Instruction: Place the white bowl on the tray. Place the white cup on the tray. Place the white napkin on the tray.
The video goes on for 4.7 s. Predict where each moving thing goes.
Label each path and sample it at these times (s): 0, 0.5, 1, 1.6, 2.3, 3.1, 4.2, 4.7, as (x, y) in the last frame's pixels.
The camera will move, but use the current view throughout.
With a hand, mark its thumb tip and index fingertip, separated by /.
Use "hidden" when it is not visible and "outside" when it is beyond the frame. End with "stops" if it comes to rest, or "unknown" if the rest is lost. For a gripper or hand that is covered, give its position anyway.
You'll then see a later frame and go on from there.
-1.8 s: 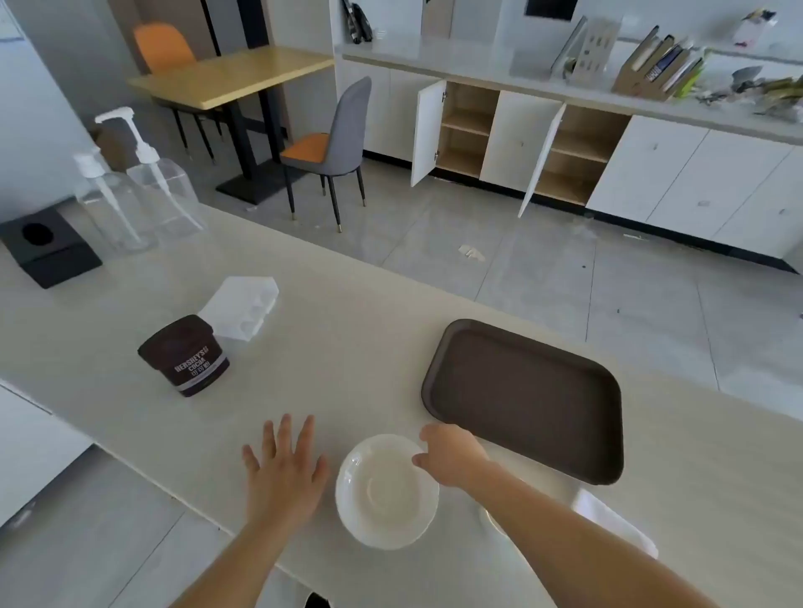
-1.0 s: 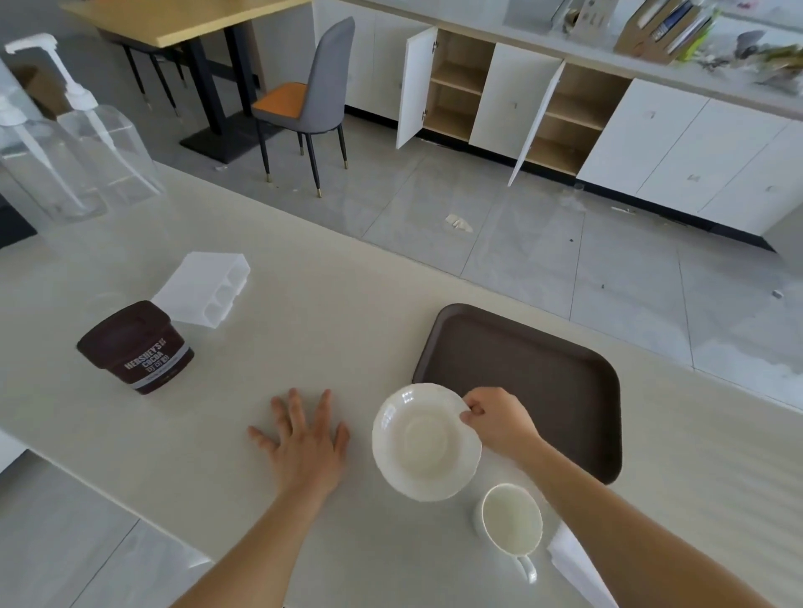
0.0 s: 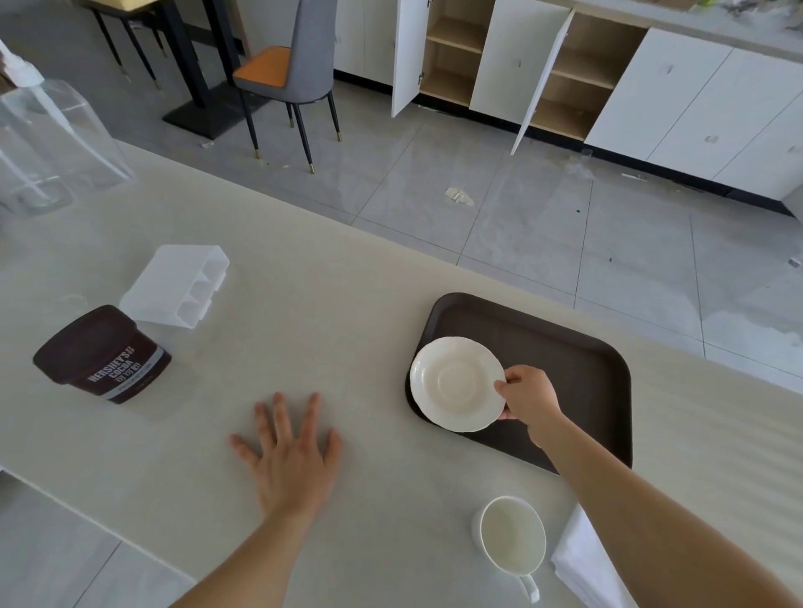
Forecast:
white cup: (509, 537) (509, 537) (509, 537) (510, 518) (544, 409) stops
folded white napkin: (593, 565) (593, 565) (593, 565) (593, 565) (593, 565) (593, 565) (620, 587) (688, 566)
right hand: (500, 384)/(495, 386) (523, 402)/(523, 401) (544, 549)/(552, 545) (541, 550)/(542, 562) (578, 428)/(573, 432) (571, 424)/(571, 419) (605, 548)/(623, 523) (671, 524)/(690, 533)

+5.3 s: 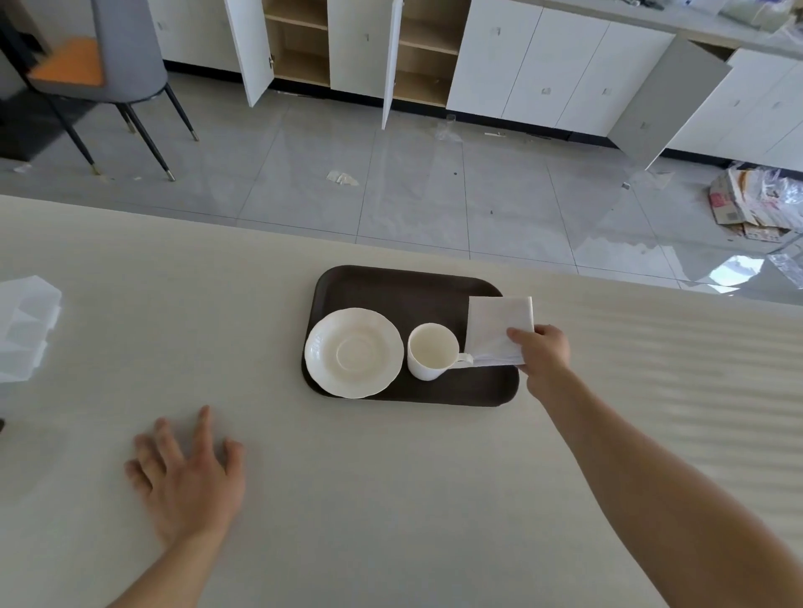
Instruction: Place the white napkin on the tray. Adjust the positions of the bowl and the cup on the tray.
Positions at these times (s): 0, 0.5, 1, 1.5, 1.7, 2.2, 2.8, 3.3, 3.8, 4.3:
white bowl: (354, 352) (354, 352) (354, 352) (354, 352) (354, 352) (354, 353) (355, 327) (355, 306) (354, 299) (355, 298)
folded white napkin: (498, 331) (481, 335) (478, 338) (437, 305) stops
left hand: (229, 449)/(200, 422) (227, 448)/(199, 421) (227, 449)/(200, 422) (236, 439)/(206, 426) stops
right hand: (508, 334)/(518, 333) (491, 342)/(511, 343) (503, 351)/(518, 351) (459, 300)/(465, 309) (414, 287)/(415, 294) (373, 316)/(373, 317) (383, 297)/(379, 299) (390, 287)/(389, 288) (392, 288)/(391, 286) (447, 295)/(436, 295)

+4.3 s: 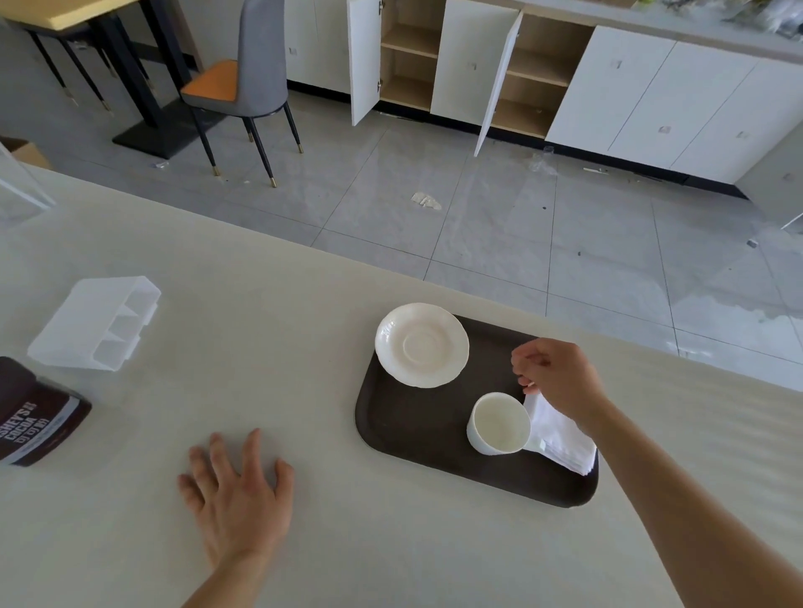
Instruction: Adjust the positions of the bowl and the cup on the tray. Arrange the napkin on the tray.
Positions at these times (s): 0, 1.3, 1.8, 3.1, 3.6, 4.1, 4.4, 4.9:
white cup: (498, 424) (505, 360) (502, 353) stops
folded white napkin: (560, 430) (560, 430) (560, 430) (560, 430) (600, 419) (593, 409) (599, 410) (629, 411)
left hand: (280, 470)/(251, 443) (283, 467)/(254, 443) (284, 467)/(255, 441) (284, 467)/(255, 441) (283, 470)/(255, 442) (272, 468)/(246, 441) (292, 465)/(262, 443) (538, 460)/(540, 429)
right hand: (526, 364)/(513, 363) (521, 384)/(517, 395) (503, 372)/(503, 390) (494, 373)/(498, 387) (569, 428)/(573, 423) (583, 426)/(578, 413) (578, 419)/(581, 403) (569, 462)/(578, 436)

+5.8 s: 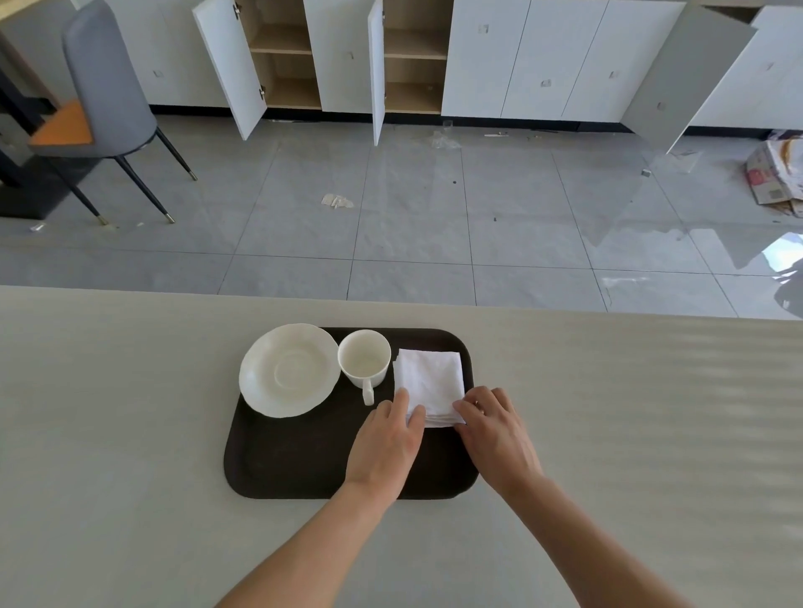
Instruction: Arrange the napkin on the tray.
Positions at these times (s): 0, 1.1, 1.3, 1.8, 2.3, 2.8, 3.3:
folded white napkin: (429, 387) (428, 370) (428, 369) (421, 368) stops
left hand: (391, 459)/(412, 428) (397, 444)/(412, 409) (399, 448)/(411, 411) (432, 441)/(412, 395) (430, 440)/(415, 391) (437, 418)/(418, 369) (440, 422)/(415, 374)
right hand: (468, 428)/(465, 421) (463, 415)/(453, 403) (464, 416)/(453, 403) (414, 372)/(398, 338) (443, 378)/(443, 344) (450, 395)/(446, 364) (455, 401)/(445, 369)

